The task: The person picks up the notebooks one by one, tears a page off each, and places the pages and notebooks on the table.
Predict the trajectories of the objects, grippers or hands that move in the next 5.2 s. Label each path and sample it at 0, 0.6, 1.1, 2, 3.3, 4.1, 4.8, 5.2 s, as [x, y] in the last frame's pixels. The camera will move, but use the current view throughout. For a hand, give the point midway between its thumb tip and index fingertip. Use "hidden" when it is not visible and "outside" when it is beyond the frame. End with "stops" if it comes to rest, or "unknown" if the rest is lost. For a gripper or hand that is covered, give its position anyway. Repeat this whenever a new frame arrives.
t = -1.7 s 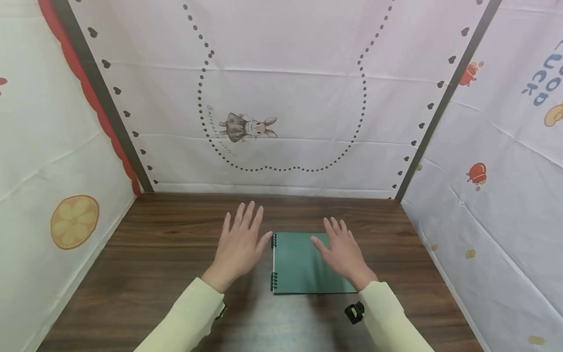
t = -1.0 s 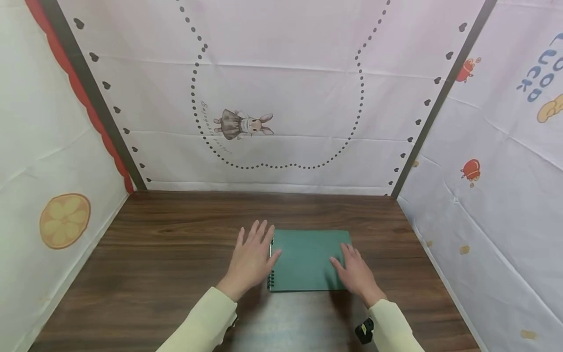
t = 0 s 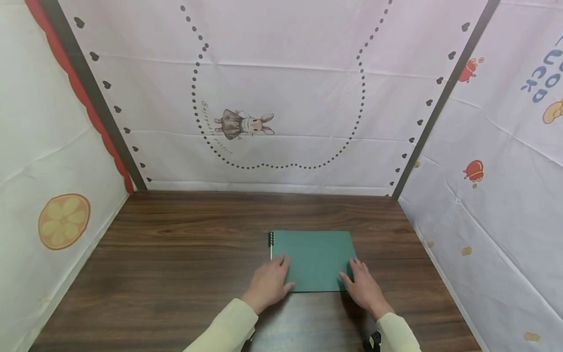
green spiral notebook: [311, 261] [313, 261] [313, 260] [313, 259] [310, 257] [308, 255] [304, 254] [302, 255]
left hand: [281, 269] [282, 278] [282, 280] [280, 270] [276, 271] [274, 267] [266, 272] [262, 273]

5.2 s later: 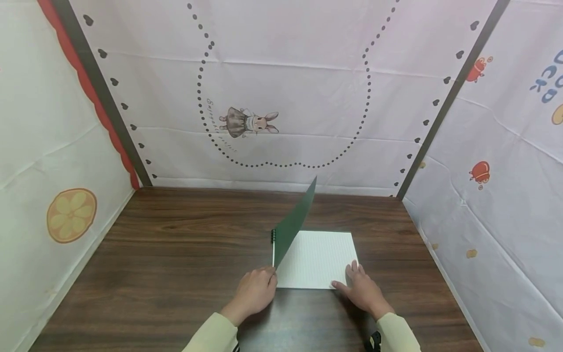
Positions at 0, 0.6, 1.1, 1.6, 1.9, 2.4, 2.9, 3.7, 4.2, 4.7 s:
green spiral notebook: [304, 253] [302, 255] [298, 254] [287, 252] [276, 252] [274, 252] [271, 255] stops
left hand: [265, 271] [258, 283] [257, 284] [254, 285] [252, 284] [251, 286] [249, 286] [247, 288] [247, 284] [245, 261]

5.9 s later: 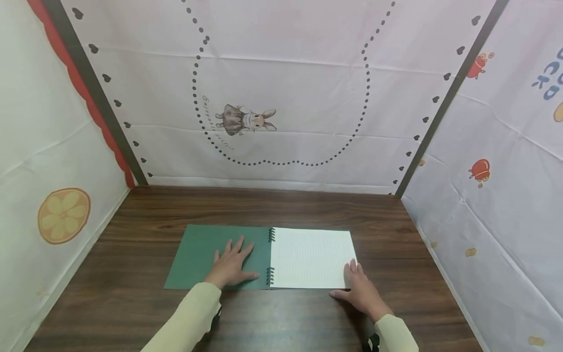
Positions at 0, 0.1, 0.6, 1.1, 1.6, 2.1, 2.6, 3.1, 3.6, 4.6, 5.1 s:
right hand: [327, 277] [328, 276] [322, 264] [308, 256] [297, 253] unknown

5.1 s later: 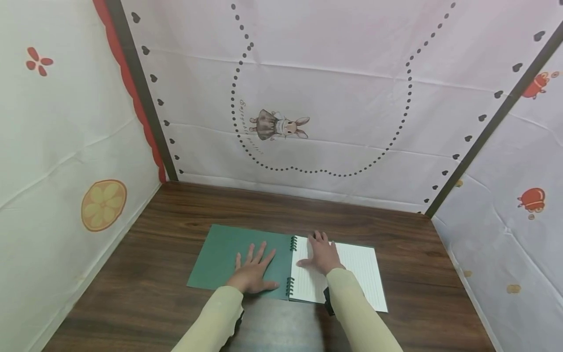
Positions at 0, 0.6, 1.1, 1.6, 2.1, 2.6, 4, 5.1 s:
right hand: [292, 247] [292, 249] [293, 248] [298, 243] [301, 244] [303, 243] [305, 245] [313, 245]

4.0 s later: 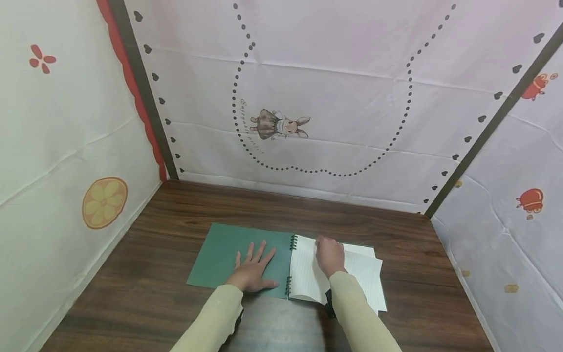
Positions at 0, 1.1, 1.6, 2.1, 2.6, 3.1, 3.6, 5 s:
white lined notebook page: [336, 276] [340, 278] [341, 278] [341, 279] [340, 283] [341, 285] stops
right hand: [305, 244] [312, 244] [315, 244] [313, 245] [312, 250] [313, 250] [313, 253] [316, 254]

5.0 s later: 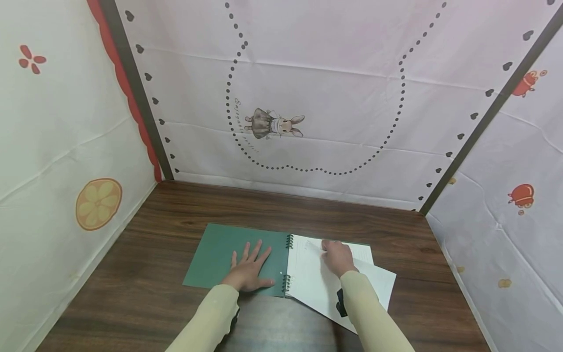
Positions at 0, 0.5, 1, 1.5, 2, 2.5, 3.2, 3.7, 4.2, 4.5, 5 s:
white lined notebook page: [340, 283] [344, 280] [344, 279] [339, 277] [334, 279] [328, 280] [318, 286] [313, 282] [307, 283] [302, 286] hidden
right hand: [312, 252] [313, 252] [312, 251] [313, 246] [310, 244] [307, 241] [346, 246] [349, 255] [338, 270] [333, 273] unknown

